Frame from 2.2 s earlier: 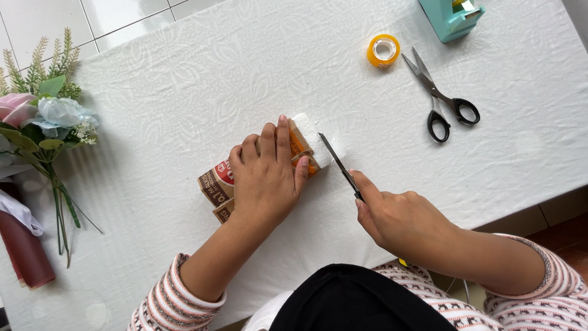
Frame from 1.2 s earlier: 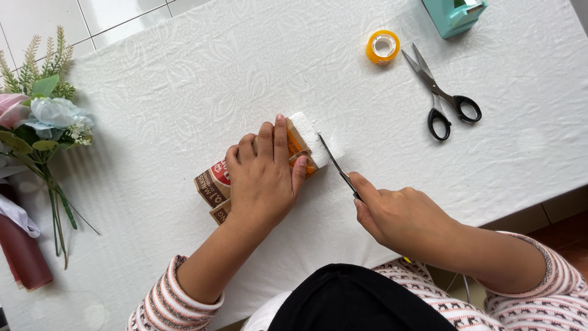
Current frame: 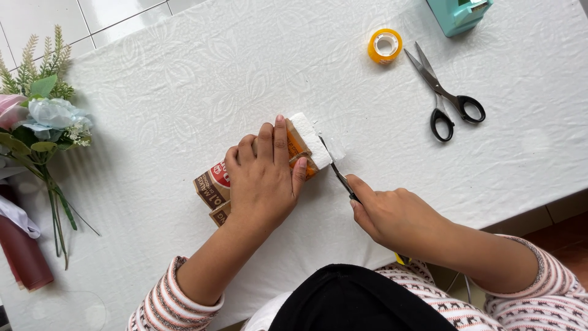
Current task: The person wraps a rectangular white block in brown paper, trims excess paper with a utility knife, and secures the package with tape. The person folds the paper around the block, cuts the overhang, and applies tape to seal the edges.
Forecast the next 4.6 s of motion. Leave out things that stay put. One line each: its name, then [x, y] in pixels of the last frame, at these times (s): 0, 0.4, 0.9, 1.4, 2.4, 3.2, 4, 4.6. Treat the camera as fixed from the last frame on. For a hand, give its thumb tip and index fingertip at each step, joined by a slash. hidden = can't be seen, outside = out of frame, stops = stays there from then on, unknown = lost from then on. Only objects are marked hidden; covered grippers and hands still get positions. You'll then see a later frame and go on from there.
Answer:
white foam block: [309, 141] [308, 141] [307, 142] [309, 142] [310, 194] [289, 182] [287, 171] [281, 164]
brown printed cardboard wrapper: [251, 176] [250, 177] [250, 177] [250, 175] [267, 246] [250, 227] [264, 209] [253, 203]
yellow utility knife: [356, 199] [353, 200] [357, 209] [382, 221] [378, 231] [357, 208] [339, 201] [344, 198]
left hand: [303, 160]/[279, 120] [302, 160]/[278, 119] [303, 159]/[278, 120] [312, 182]/[275, 119] [308, 259]/[289, 161] [296, 236]/[257, 152] [302, 208]/[265, 162] [284, 210]/[263, 171]
right hand: [356, 207]/[347, 181] [353, 206]/[346, 182] [359, 220]/[351, 193] [383, 238]/[376, 201] [383, 236]/[361, 224] [362, 223]/[348, 192] [343, 212]/[331, 183] [349, 207]/[328, 170]

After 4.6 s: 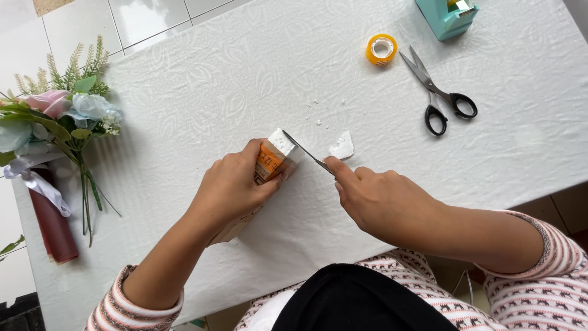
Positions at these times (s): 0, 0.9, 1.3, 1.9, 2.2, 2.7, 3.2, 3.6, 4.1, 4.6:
yellow utility knife: [340, 177] [338, 178] [338, 178] [336, 176] [340, 179] [337, 175] [338, 177] [352, 175] [332, 172] [334, 175]
right hand: [344, 185]/[326, 153] [346, 187]/[326, 160] [344, 186]/[327, 161] [342, 183]/[324, 159] [344, 185]/[330, 166] [343, 180]/[330, 166] [343, 183]/[333, 171] [353, 180]/[343, 164] [337, 178]/[325, 160] [342, 182]/[328, 164]

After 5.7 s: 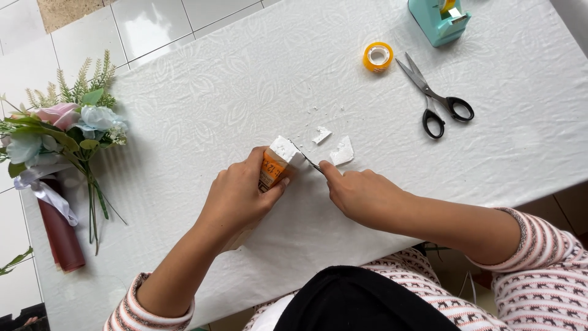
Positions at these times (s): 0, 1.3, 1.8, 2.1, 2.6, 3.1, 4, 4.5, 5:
white foam block: [286, 151] [276, 188] [307, 137] [286, 118] [284, 122] [241, 89] [243, 79] [255, 91] [259, 88]
brown printed cardboard wrapper: [265, 184] [198, 210] [225, 169] [242, 150] [271, 183] [259, 151] [266, 145] [264, 146] [275, 149]
yellow utility knife: [330, 177] [373, 141] stops
left hand: [286, 186]/[268, 155] [261, 210]/[264, 188] [315, 190]/[281, 124] [310, 166]/[250, 109] [285, 174]/[262, 115] [262, 146]/[215, 113] [236, 118]/[232, 90] [262, 134]/[227, 98] [250, 120]/[242, 95]
right hand: [336, 186]/[327, 170] [326, 146]/[306, 120] [309, 170]/[286, 102] [308, 134]/[280, 73] [310, 136]/[253, 98] [317, 45]/[247, 49] [275, 104]/[279, 42] [281, 103]/[277, 71] [338, 80]/[315, 44]

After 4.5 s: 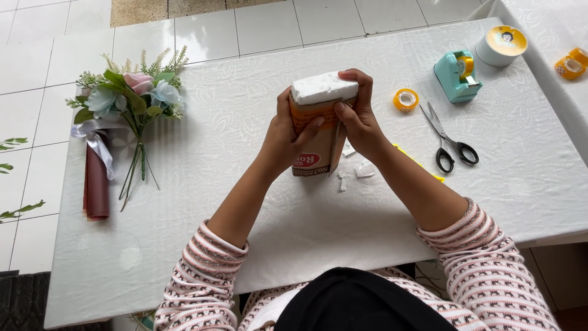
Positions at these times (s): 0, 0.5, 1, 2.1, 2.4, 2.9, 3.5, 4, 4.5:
white foam block: [324, 88] [331, 85] [290, 103] [297, 112] [298, 110] [315, 123] [319, 138] stops
brown printed cardboard wrapper: [318, 133] [323, 141] [299, 142] [305, 150] [305, 150] [320, 172] [331, 187] stops
left hand: [320, 122]/[300, 89] [322, 104]/[311, 90] [280, 113]/[276, 114] [291, 119]/[282, 124] [291, 119]/[282, 124] [305, 141]/[298, 134] [325, 158]/[313, 158] stops
right hand: [342, 101]/[345, 78] [382, 100]/[371, 69] [464, 67]/[470, 82] [476, 86]/[478, 98] [471, 89]/[471, 102] [445, 98]/[453, 114] [330, 143]/[343, 149] [327, 143]/[341, 149] [324, 142]/[340, 147]

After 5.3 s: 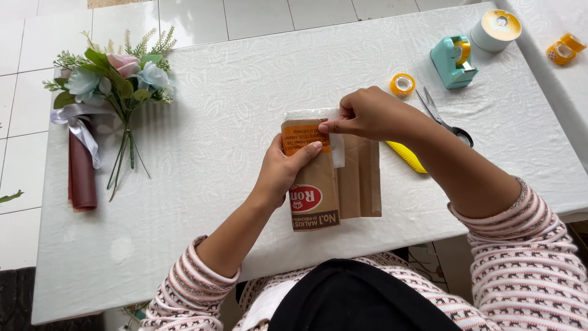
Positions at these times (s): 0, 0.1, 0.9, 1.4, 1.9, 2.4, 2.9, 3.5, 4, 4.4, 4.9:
brown printed cardboard wrapper: [329, 176] [330, 175] [330, 169] [329, 168] [331, 170] [334, 169] [334, 167] [331, 160] [330, 161] [330, 161] [326, 157]
left hand: [323, 142]/[307, 138] [323, 141]/[308, 138] [319, 122]/[308, 131] [317, 122]/[306, 130] [315, 125]/[308, 131] [319, 125]/[311, 132] [313, 130]/[311, 129] [303, 124]/[304, 128] [304, 125]/[303, 130] [304, 125]/[303, 132] [299, 123]/[297, 128]
right hand: [323, 127]/[350, 131] [323, 127]/[350, 131] [337, 125]/[339, 124] [341, 120]/[337, 92] [333, 121]/[332, 91] [332, 109]/[333, 101] [403, 66]/[396, 63] [465, 61]/[464, 68] [474, 61]/[469, 61] [481, 77]/[481, 77] [466, 80]/[472, 91]

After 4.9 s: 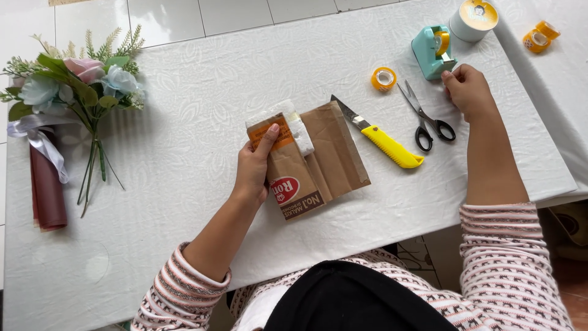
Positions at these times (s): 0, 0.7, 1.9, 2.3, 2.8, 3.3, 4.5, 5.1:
white foam block: [287, 115] [275, 108] [284, 114] [281, 109] [282, 116] [260, 105] [269, 93] [275, 97]
brown printed cardboard wrapper: [307, 160] [298, 151] [296, 160] [301, 156] [300, 163] [280, 149] [294, 147] [298, 149]
left hand: [276, 127]/[276, 131] [263, 122]/[264, 124] [284, 129]/[274, 121] [280, 123]/[272, 122] [286, 126]/[273, 129] [265, 116]/[252, 119] [283, 143]/[251, 122] [287, 145]/[255, 124]
right hand: [445, 72]/[451, 84] [424, 67]/[427, 71] [304, 103]/[326, 79] [325, 98]/[321, 109] [303, 147]/[318, 150] [285, 148]/[308, 126] [292, 128]/[307, 129] [291, 132]/[306, 132]

